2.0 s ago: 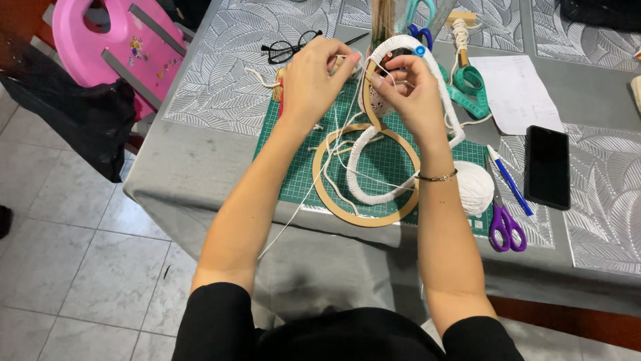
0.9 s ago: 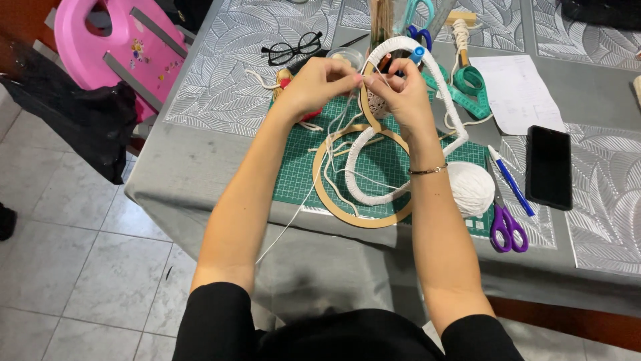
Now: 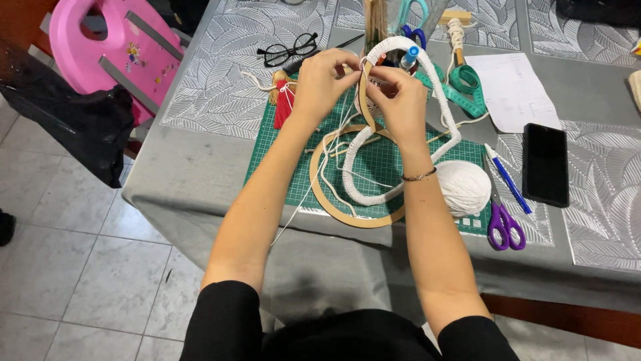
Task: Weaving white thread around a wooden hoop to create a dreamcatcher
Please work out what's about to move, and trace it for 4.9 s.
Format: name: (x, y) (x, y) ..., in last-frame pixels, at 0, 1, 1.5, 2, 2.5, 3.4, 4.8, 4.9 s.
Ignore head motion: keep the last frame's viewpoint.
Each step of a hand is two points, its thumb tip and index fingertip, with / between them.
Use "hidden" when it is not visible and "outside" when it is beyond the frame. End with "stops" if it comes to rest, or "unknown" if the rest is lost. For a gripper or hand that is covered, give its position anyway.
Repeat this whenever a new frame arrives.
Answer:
white thread: (363, 70) (394, 78) (435, 125) (374, 129) (363, 69) (365, 65) (347, 72) (354, 69)
left hand: (360, 73)/(360, 73) (374, 64)/(366, 82) (366, 64)/(362, 80) (362, 57)/(353, 82) (343, 39)/(345, 52) (355, 60)/(362, 63) (346, 27)/(351, 21) (353, 32)/(357, 29)
right hand: (364, 80)/(363, 70) (441, 65)/(430, 92) (607, 287)/(579, 297) (418, 194)/(414, 177) (376, 81)/(386, 79) (369, 75)/(367, 69) (346, 82)/(354, 64) (359, 78)/(359, 71)

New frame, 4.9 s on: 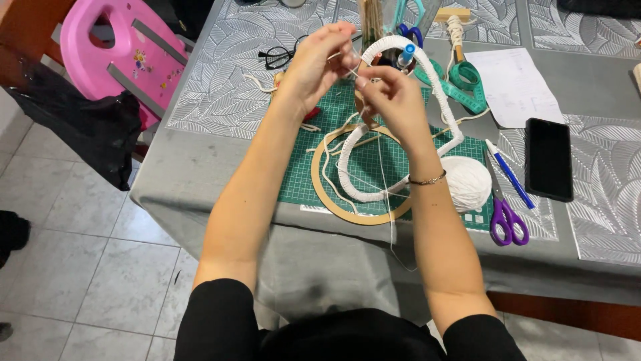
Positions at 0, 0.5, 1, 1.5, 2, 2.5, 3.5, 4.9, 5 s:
white thread: (354, 73) (368, 72) (366, 67) (360, 68) (364, 71) (355, 68) (348, 74) (363, 77) (370, 72)
left hand: (352, 37)/(356, 34) (368, 74)/(339, 80) (363, 73)/(346, 85) (352, 73)/(359, 70) (358, 66)/(354, 72) (358, 67)/(357, 77) (335, 64)/(336, 76) (343, 78)/(347, 82) (346, 61)/(347, 71)
right hand: (359, 82)/(359, 75) (382, 73)/(378, 90) (379, 73)/(373, 79) (364, 80)/(367, 77) (375, 72)/(387, 65) (358, 68)/(356, 81) (358, 66)/(357, 76) (382, 78)/(383, 81) (403, 76)/(399, 84)

